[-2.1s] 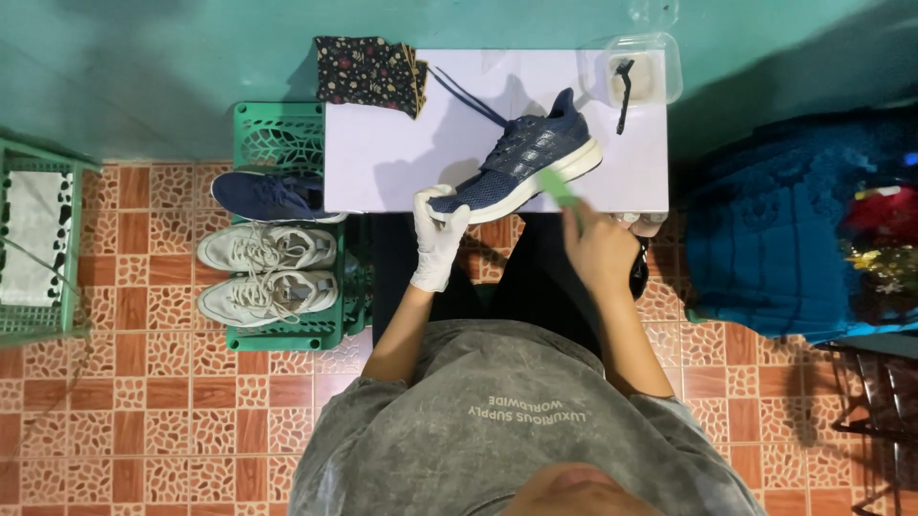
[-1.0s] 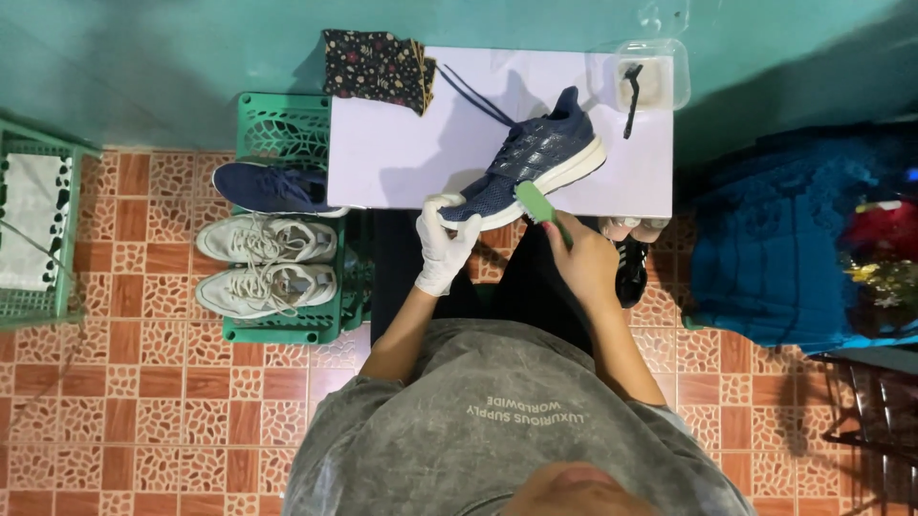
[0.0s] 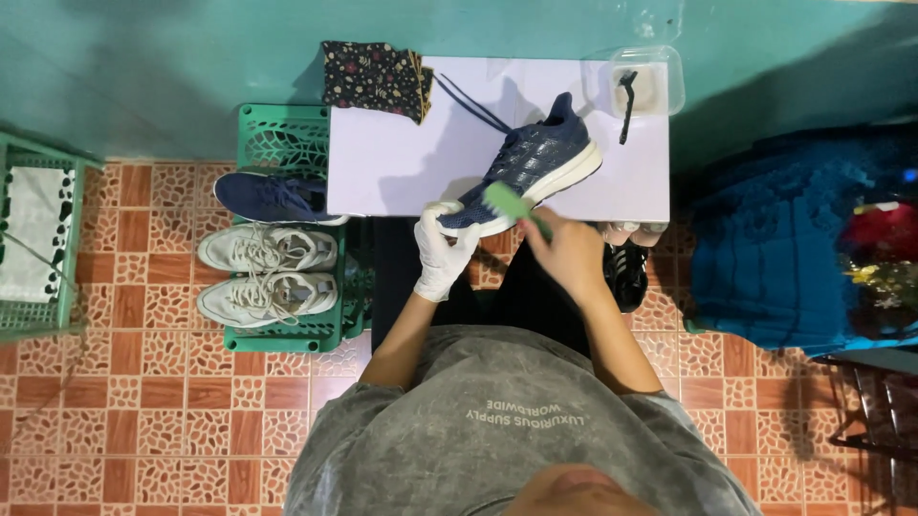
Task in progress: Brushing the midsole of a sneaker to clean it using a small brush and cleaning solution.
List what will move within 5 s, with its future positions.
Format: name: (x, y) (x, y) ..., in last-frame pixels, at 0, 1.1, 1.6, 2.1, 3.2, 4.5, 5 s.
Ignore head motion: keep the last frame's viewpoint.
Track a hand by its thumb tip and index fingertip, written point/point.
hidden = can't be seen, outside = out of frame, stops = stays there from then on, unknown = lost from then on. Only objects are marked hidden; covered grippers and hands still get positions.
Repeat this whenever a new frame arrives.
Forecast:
navy sneaker with white midsole: (525, 172) (526, 171) (524, 168) (526, 167) (527, 168) (522, 161) (503, 150)
green scrub brush: (514, 206) (526, 214) (540, 216) (525, 229) (546, 210) (548, 194) (509, 203)
left hand: (476, 220)/(450, 211) (481, 231)/(452, 211) (479, 217)/(450, 210) (477, 213)/(450, 205) (474, 217)/(452, 206) (470, 211)/(445, 200) (436, 195)/(421, 187)
right hand: (521, 225)/(529, 220) (523, 239)/(533, 232) (540, 240)/(548, 236) (536, 249)/(543, 249) (560, 222)/(570, 218) (561, 211)/(566, 213) (530, 230)/(521, 197)

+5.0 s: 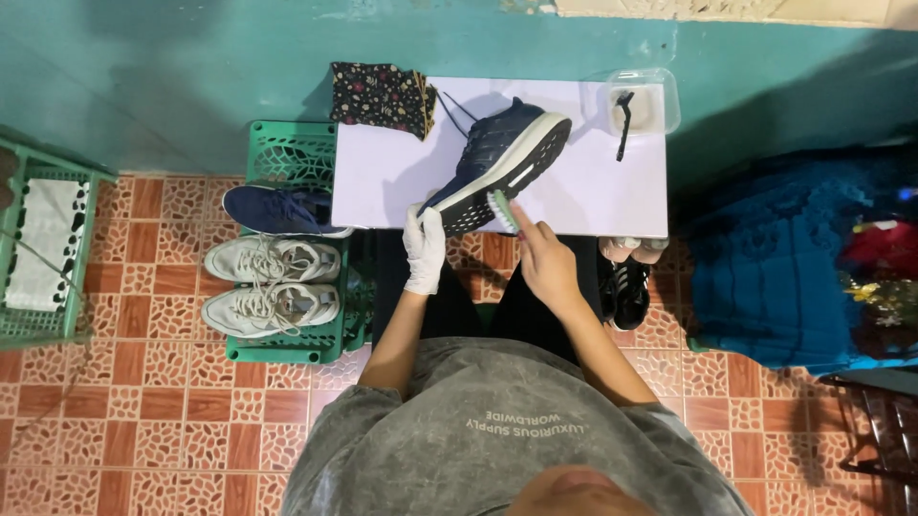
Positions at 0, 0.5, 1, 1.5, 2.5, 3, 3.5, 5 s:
navy sneaker with white midsole: (501, 163) (510, 153) (536, 158) (541, 165) (502, 156) (485, 178) (492, 172) (539, 171)
green scrub brush: (505, 214) (505, 198) (509, 226) (516, 229) (568, 199) (573, 190) (576, 195) (678, 123)
left hand: (435, 207)/(421, 199) (485, 222)/(453, 196) (498, 232)/(492, 214) (495, 233)/(499, 226) (461, 226)/(450, 199) (414, 196)/(404, 169) (435, 173)/(410, 172) (562, 135)/(575, 78)
right hand: (526, 240)/(516, 207) (523, 227)/(506, 200) (526, 249)/(525, 248) (535, 252)/(525, 231) (574, 225)/(568, 195) (577, 213)/(578, 185) (577, 216)/(580, 189) (676, 155)/(678, 128)

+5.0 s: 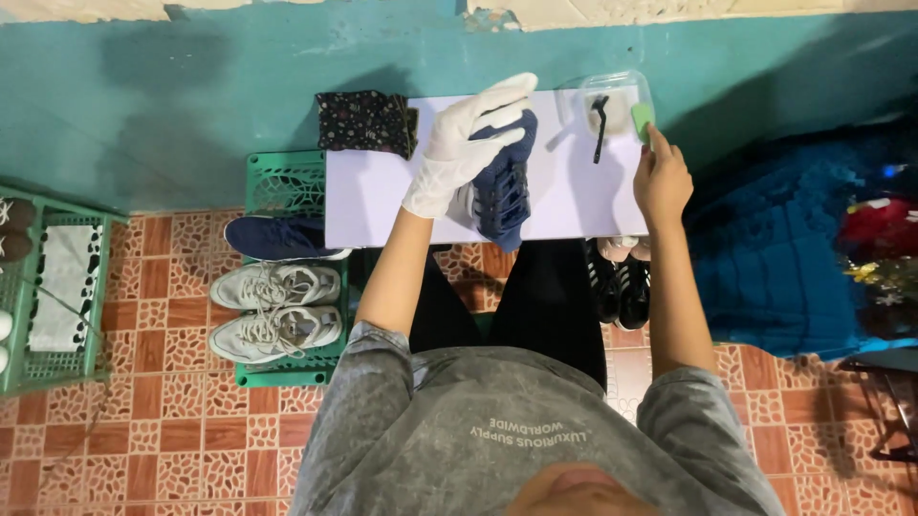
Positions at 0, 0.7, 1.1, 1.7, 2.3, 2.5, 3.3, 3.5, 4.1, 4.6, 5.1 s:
navy sneaker with white midsole: (502, 179) (543, 210) (527, 221) (506, 221) (509, 218) (516, 221) (521, 222) (517, 215) (525, 209) (513, 188) (494, 183)
green scrub brush: (644, 123) (597, 168) (561, 182) (543, 177) (528, 190) (539, 189) (549, 185) (536, 200) (525, 212) (511, 196) (495, 222)
left hand: (520, 143)/(525, 90) (571, 167)/(575, 122) (545, 190)/(544, 153) (523, 196)/(511, 158) (520, 184)/(504, 149) (531, 184)/(518, 153) (532, 196)/(530, 150) (521, 187)/(527, 147) (551, 167)/(558, 139) (512, 137)/(519, 120) (475, 122)/(481, 103)
right hand: (645, 154)/(644, 128) (601, 213)/(591, 191) (581, 222)/(567, 196) (564, 197)/(552, 170) (544, 215)/(540, 187) (549, 216)/(550, 186) (549, 216)/(552, 188) (541, 223)/(539, 194) (535, 224)/(536, 192) (528, 234)/(521, 204) (509, 250)/(499, 225)

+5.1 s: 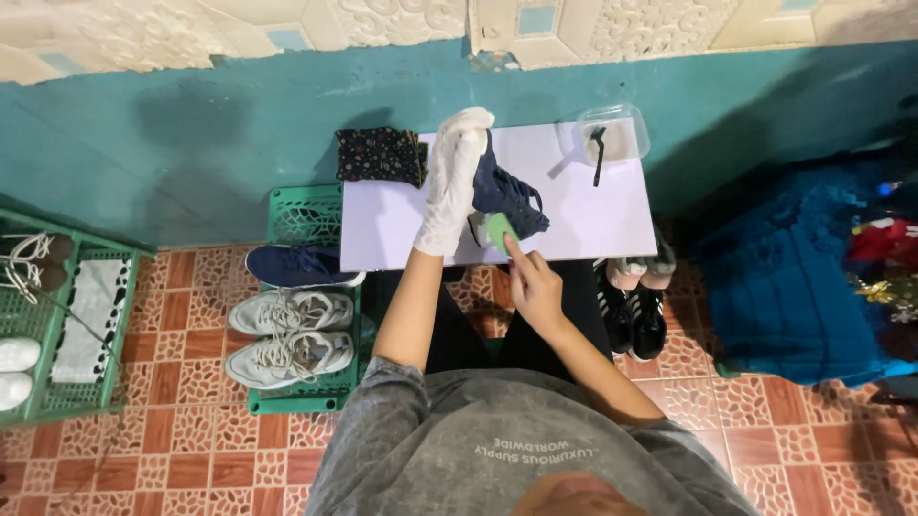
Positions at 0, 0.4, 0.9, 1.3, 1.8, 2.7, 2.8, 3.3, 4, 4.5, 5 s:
navy sneaker with white midsole: (501, 192) (510, 199) (494, 193) (434, 207) (463, 214) (515, 206) (511, 208) (518, 203) stops
green scrub brush: (503, 235) (513, 224) (501, 240) (616, 168) (627, 133) (632, 145) (634, 145) (625, 153) (646, 134) (641, 132) (639, 126)
left hand: (481, 137)/(487, 121) (498, 156)/(509, 144) (473, 148)/(458, 132) (369, 193)/(353, 190) (404, 199)/(384, 196) (466, 238)/(444, 206) (470, 235)/(447, 200) (483, 194)/(475, 168) (486, 201)/(471, 180) stops
right hand: (518, 261)/(507, 237) (525, 253)/(516, 228) (524, 265)/(512, 241) (623, 192)/(626, 170) (638, 142)/(637, 137) (633, 177)/(635, 151) (634, 178)/(638, 149) (630, 185)/(628, 155) (646, 167)/(645, 167) (636, 169)/(639, 173) (631, 159)/(633, 166)

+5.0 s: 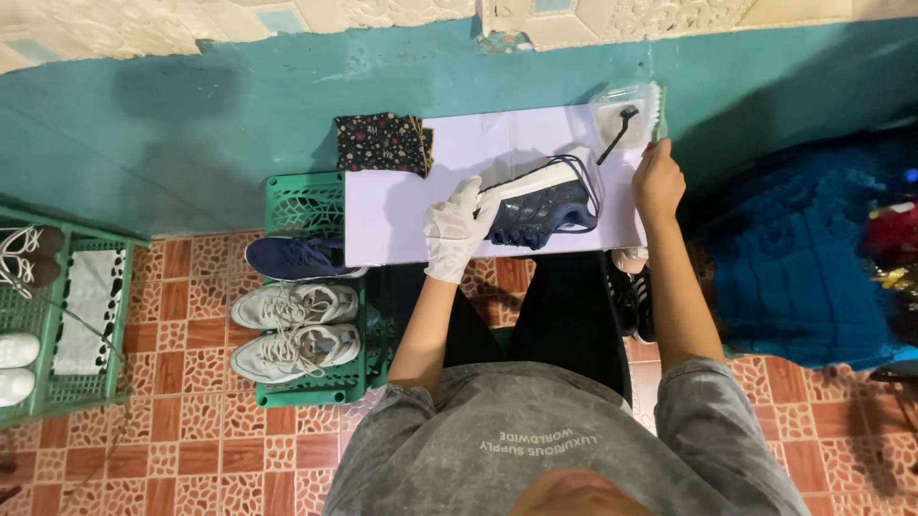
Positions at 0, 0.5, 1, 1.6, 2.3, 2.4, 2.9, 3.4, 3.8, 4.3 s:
green scrub brush: (657, 116) (645, 113) (637, 123) (646, 128) (552, 229) (584, 211) (551, 225) (571, 203) (586, 196) (555, 209)
left hand: (501, 199)/(481, 181) (500, 200)/(480, 183) (500, 200)/(480, 182) (511, 204)/(479, 184) (517, 221)/(484, 200) stops
right hand: (648, 152)/(650, 158) (631, 151)/(633, 158) (635, 154)/(639, 167) (642, 173)/(650, 145) (571, 257)/(561, 232) (585, 250)/(578, 224) (568, 256)/(560, 228) (577, 239)/(567, 212) (587, 232)/(580, 196) (570, 238)/(561, 205)

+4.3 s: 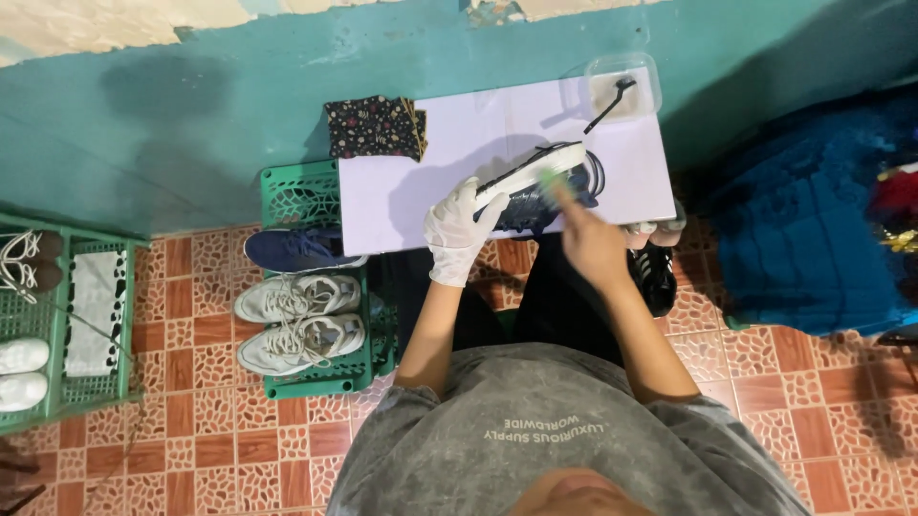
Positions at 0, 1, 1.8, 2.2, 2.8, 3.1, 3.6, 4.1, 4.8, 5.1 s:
green scrub brush: (555, 186) (595, 165) (596, 158) (543, 186) (541, 183) (540, 185) (568, 184) (572, 183) (530, 215) (559, 182)
right hand: (571, 216)/(561, 183) (606, 177)/(603, 153) (605, 179)/(599, 153) (557, 214)/(547, 188) (548, 219)/(537, 191) (549, 223)/(536, 195) (570, 220)/(563, 186) (573, 218)/(566, 186) (544, 243)/(527, 212) (560, 218)/(548, 184)

